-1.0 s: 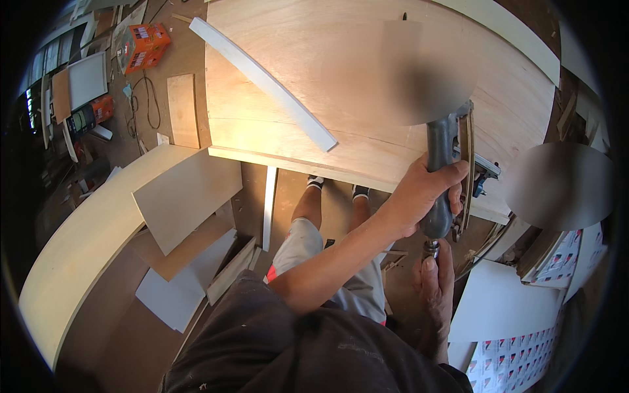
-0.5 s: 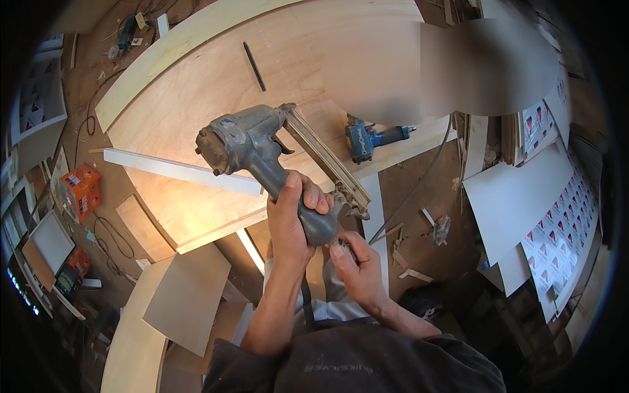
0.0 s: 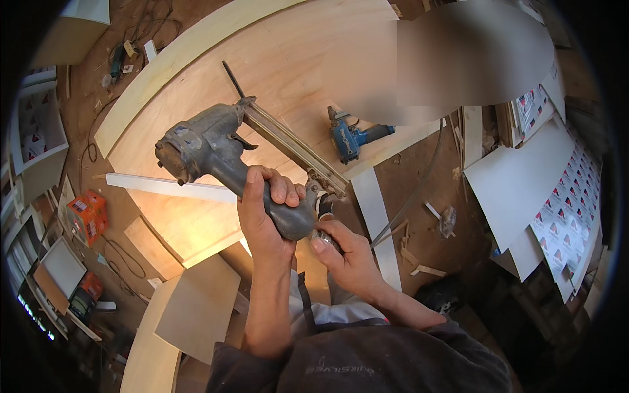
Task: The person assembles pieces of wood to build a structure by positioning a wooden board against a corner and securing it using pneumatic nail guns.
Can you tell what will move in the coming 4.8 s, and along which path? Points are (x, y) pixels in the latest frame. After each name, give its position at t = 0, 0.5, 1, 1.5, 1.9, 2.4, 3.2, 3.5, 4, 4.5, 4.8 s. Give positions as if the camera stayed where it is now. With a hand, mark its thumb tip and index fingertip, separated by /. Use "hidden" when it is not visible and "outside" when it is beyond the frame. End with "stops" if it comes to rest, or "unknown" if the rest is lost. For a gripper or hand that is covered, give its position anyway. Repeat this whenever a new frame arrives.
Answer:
grey pneumatic nail gun: (228, 162) (311, 107) (377, 86) (309, 37) (280, 60) (290, 66) stops
blue pneumatic nail gun: (356, 138) (356, 138) (356, 138) (356, 138) (356, 138) (356, 138) (348, 157) (314, 204) (278, 267) (359, 246) (403, 235)
black air hose with metal coupler: (413, 195) (443, 152) (468, 143) (467, 185) (440, 233) (459, 191) (455, 199) (429, 234) (388, 267) (427, 245) (444, 238)
left hand: (249, 171)/(268, 176) (323, 124)/(339, 132) (375, 105)/(386, 115) (292, 30)/(307, 43) (283, 65)/(285, 74) (353, 126)/(352, 139) (347, 152)/(340, 160) (329, 206)/(319, 208) (294, 273)/(288, 264) (370, 254)/(361, 246) (415, 244)/(401, 235)
right hand: (313, 242)/(314, 232) (372, 204)/(368, 202) (419, 170)/(409, 179) (431, 219)/(432, 217) (398, 287)/(398, 291) (413, 220)/(408, 217) (390, 216)/(387, 212) (353, 265)/(350, 254) (313, 302)/(308, 301) (377, 283)/(367, 293) (407, 268)/(393, 277)

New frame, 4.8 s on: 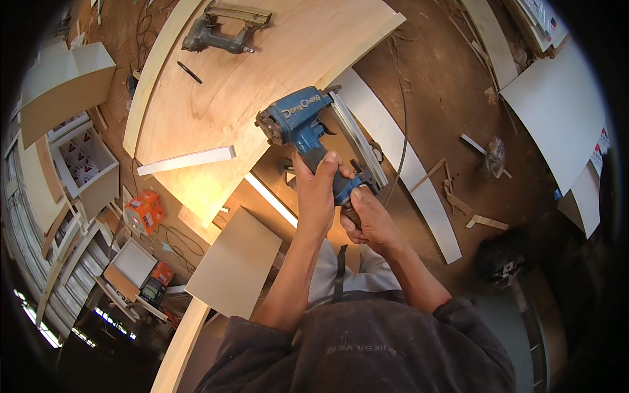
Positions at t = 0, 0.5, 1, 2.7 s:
blue pneumatic nail gun: (312, 140) (398, 147) (365, 163) (313, 137)
black air hose with metal coupler: (405, 142) (402, 95) (310, 147) (388, 172)
left hand: (332, 150)/(322, 144) (392, 181)/(383, 153) (275, 146)/(262, 125) (257, 157)/(248, 146)
right hand: (354, 190)/(341, 205) (393, 158)/(397, 152) (372, 158)/(360, 156) (305, 142)/(295, 150)

